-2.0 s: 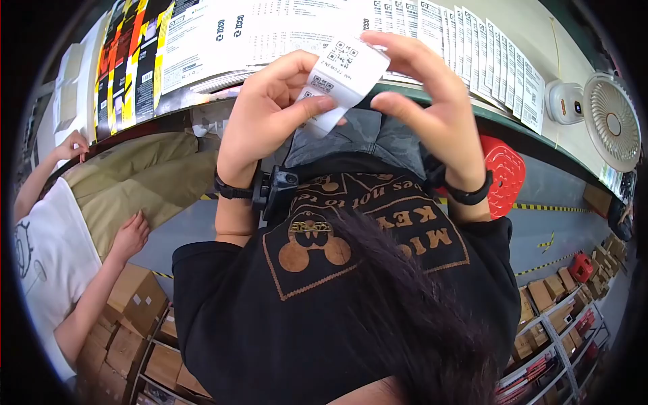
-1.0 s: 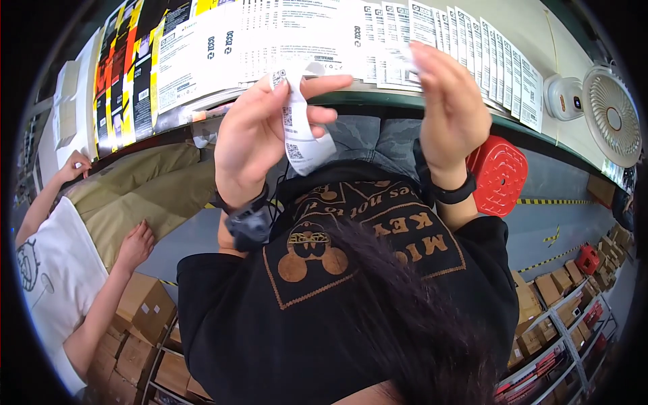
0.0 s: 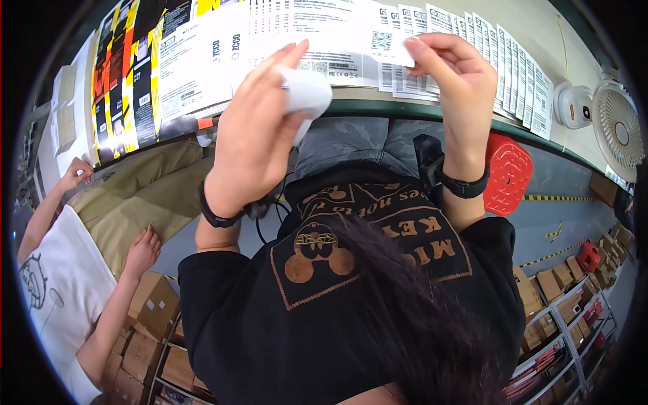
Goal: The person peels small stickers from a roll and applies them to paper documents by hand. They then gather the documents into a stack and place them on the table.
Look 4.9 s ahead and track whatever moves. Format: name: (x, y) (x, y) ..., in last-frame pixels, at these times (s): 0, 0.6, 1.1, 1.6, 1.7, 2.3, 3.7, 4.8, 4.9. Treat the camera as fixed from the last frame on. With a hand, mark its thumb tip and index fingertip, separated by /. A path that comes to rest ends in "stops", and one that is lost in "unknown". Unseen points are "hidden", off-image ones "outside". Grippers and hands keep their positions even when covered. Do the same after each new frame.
white sticker backing strip: (304, 93) (321, 77) (324, 82) (329, 85) (329, 85) (325, 82) (308, 88) (294, 88) (296, 92)
small QR code sticker: (389, 46) (338, 42) (343, 42) (340, 42) (338, 43) (336, 40) hidden hidden hidden
white printed ZCCO card: (329, 38) (329, 38) (329, 38) (329, 38) (329, 38) (326, 39) (371, 28) hidden hidden
left hand: (293, 99)/(305, 72) (295, 94)/(296, 90) (297, 103)/(296, 98) (295, 104)/(295, 96) (294, 104)/(294, 96) (297, 100)/(292, 96) (298, 92)/(290, 69) (330, 82)/(318, 58) (327, 90)/(318, 66)
right hand: (403, 45)/(402, 41) (356, 40)/(357, 36) (362, 35)/(363, 31) (354, 35)/(358, 37) (345, 38)/(358, 39) (332, 34)/(371, 25) (356, 87)/(355, 48) (347, 60)/(350, 52) (349, 59)/(352, 51)

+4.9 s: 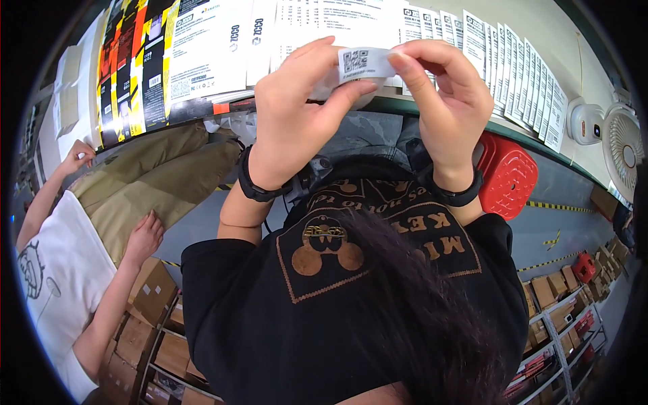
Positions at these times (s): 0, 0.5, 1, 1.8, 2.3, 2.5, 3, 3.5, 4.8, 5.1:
white sticker backing strip: (329, 85) (333, 97) (327, 99) (318, 102) (352, 92) (346, 115) (340, 137) (338, 141) (340, 89) (347, 96)
small QR code sticker: (362, 63) (372, 38) (364, 40) hidden hidden hidden hidden hidden hidden hidden
small QR code sticker: hidden hidden hidden hidden (352, 82) (356, 74) (370, 42) (364, 44) hidden hidden
white printed ZCCO card: (358, 28) (358, 28) (358, 28) (404, 49) (405, 29) (405, 29) hidden hidden hidden hidden
left hand: (361, 87)/(355, 61) (329, 93)/(322, 89) unknown
right hand: (392, 59)/(395, 52) (390, 33)/(389, 31) (376, 35)/(382, 31) (398, 83)/(408, 36) (371, 85)/(374, 71) (379, 80)/(382, 68) (383, 32)/(382, 34) (378, 36)/(380, 37) (372, 94)/(369, 73) (386, 67)/(386, 55)

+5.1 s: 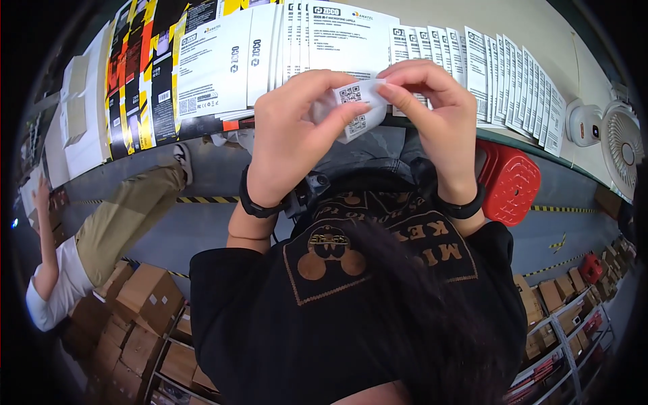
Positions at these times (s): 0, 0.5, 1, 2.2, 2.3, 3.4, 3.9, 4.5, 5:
white sticker backing strip: (352, 114) (344, 145) (344, 147) (338, 104) (338, 110) (342, 129) (332, 134) (345, 115) (330, 148)
small QR code sticker: (356, 95) (362, 57) (359, 59) hidden hidden hidden hidden hidden hidden
small QR code sticker: hidden hidden hidden (355, 98) (347, 104) (349, 56) hidden hidden hidden
small QR code sticker: hidden hidden hidden hidden hidden hidden hidden (363, 106) (346, 53)
white printed ZCCO card: hidden hidden hidden (343, 43) (343, 43) (343, 43) (383, 65) (382, 84) (382, 84)
left hand: (359, 104)/(349, 85) (348, 125)/(335, 127) (346, 131)/(332, 131) (351, 86)/(340, 78) (352, 92)/(344, 82) (342, 131)/(334, 129) (331, 135)/(329, 130) (358, 112)/(356, 101) (341, 121)/(329, 123)
right hand: (388, 85)/(387, 74) (383, 54)/(383, 52) (374, 54)/(377, 56) (375, 101)/(372, 87) (370, 94)/(369, 83) (357, 56)/(377, 43) (373, 105)/(380, 59) (383, 95)/(382, 89) (354, 47)/(357, 43)

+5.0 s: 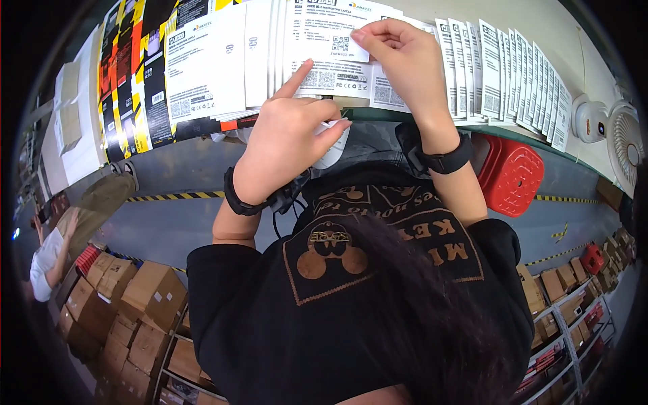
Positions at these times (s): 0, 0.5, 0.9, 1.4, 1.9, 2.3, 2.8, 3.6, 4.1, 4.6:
white sticker backing strip: (332, 147) (332, 145) (331, 147) (337, 148) (332, 109) (328, 111) (334, 126) (336, 132) stops
small QR code sticker: hidden hidden hidden hidden (352, 95) (347, 95) (358, 37) (348, 44) (342, 48) (339, 45)
white printed ZCCO card: (338, 47) (338, 47) (337, 46) (394, 61) (400, 43) (400, 43) (400, 43) hidden hidden hidden
left hand: (344, 118)/(331, 121) (340, 125)/(330, 123) (337, 128)/(326, 128) (338, 131)/(329, 131) (337, 89)/(331, 87) (351, 108)/(335, 93) (330, 121)/(328, 116) (333, 124)/(323, 127) (329, 128)/(322, 127) (329, 125)/(320, 121)
right hand: (354, 39)/(357, 34) (354, 39)/(360, 28) (351, 38)/(375, 25) (392, 92)/(387, 50) (374, 91)/(370, 71) (375, 84)/(374, 74) (390, 33)/(390, 32) unknown

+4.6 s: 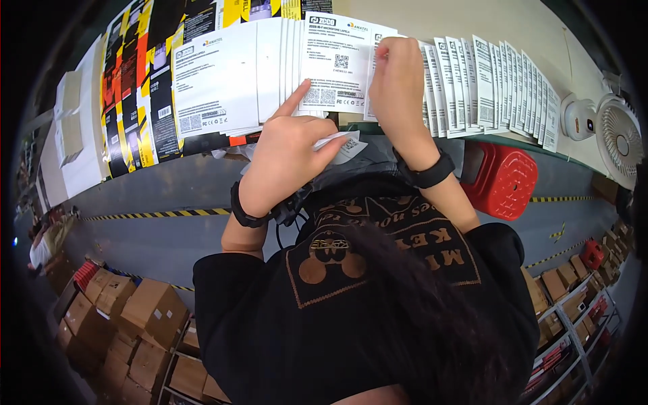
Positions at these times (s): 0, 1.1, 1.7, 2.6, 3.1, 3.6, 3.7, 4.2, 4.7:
white sticker backing strip: (344, 147) (387, 112) (458, 105) (463, 98) (451, 116) (449, 123) (450, 122) (457, 121) (424, 109)
white printed ZCCO card: (336, 63) (336, 63) (465, 47) hidden hidden hidden hidden hidden hidden
stack of white printed cards: (491, 86) (470, 77) (502, 81) (500, 56) (501, 69) (488, 73) (488, 70) (490, 70) (490, 81)
white printed ZCCO card: hidden hidden hidden hidden hidden hidden hidden (469, 29) (451, 49)
pair of white printed cards: hidden hidden hidden hidden hidden (497, 29) (497, 21) (512, 30) (512, 30)
left hand: (337, 140)/(329, 137) (391, 75)/(399, 66) (481, 71)/(479, 70) (466, 60)/(469, 57) (445, 89)/(467, 93) (433, 101)/(460, 106) (437, 102)/(463, 105) (446, 99)/(472, 100) (408, 93)/(436, 90)
right hand: (370, 57)/(385, 51) (540, 125)/(554, 118) (510, 109)/(534, 95) (530, 74)/(526, 55) (521, 109)/(547, 48) (499, 102)/(514, 69) (495, 101)/(507, 71) (491, 103)/(502, 71) (494, 100)/(503, 76)

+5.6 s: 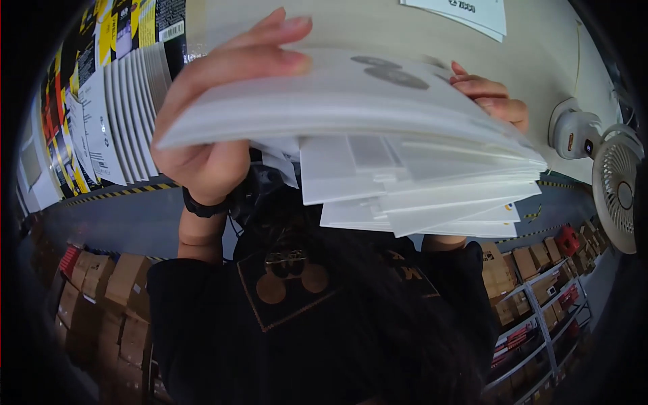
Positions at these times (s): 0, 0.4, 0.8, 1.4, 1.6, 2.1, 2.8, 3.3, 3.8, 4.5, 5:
white sticker backing strip: (278, 157) (263, 143) (249, 141) (227, 140) (219, 115) (222, 118) (294, 249) (302, 212) (311, 218) (294, 213) (278, 163)
stack of white printed cards: (420, 182) (413, 181) (437, 207) (424, 134) (425, 141) (401, 251) (399, 253) (402, 259) (397, 258) (400, 257) (475, 156)
white printed ZCCO card: (344, 99) (318, 100) (313, 121) (265, 63) (259, 15) (319, 5) (406, 171) (407, 140) (406, 156) (390, 153) (330, 80)
left hand: (257, 99)/(281, 68) (236, 80)/(245, 54) (233, 93)/(246, 66) (192, 98)/(214, 73) (175, 75)/(190, 42) (194, 62)/(232, 25) (283, 209)/(324, 184) (288, 170)/(321, 147) (286, 172)/(329, 167) (260, 171)/(307, 169) (246, 129)/(268, 124)
right hand: (492, 131)/(477, 102) (489, 122)/(478, 95) (495, 129)/(487, 102) (488, 123)/(478, 90) (497, 137)/(482, 95) (419, 257)/(447, 234) (437, 236)/(454, 256) (445, 245)/(454, 265) (441, 246)/(440, 263) (448, 243)/(449, 262) (519, 168)/(515, 125)

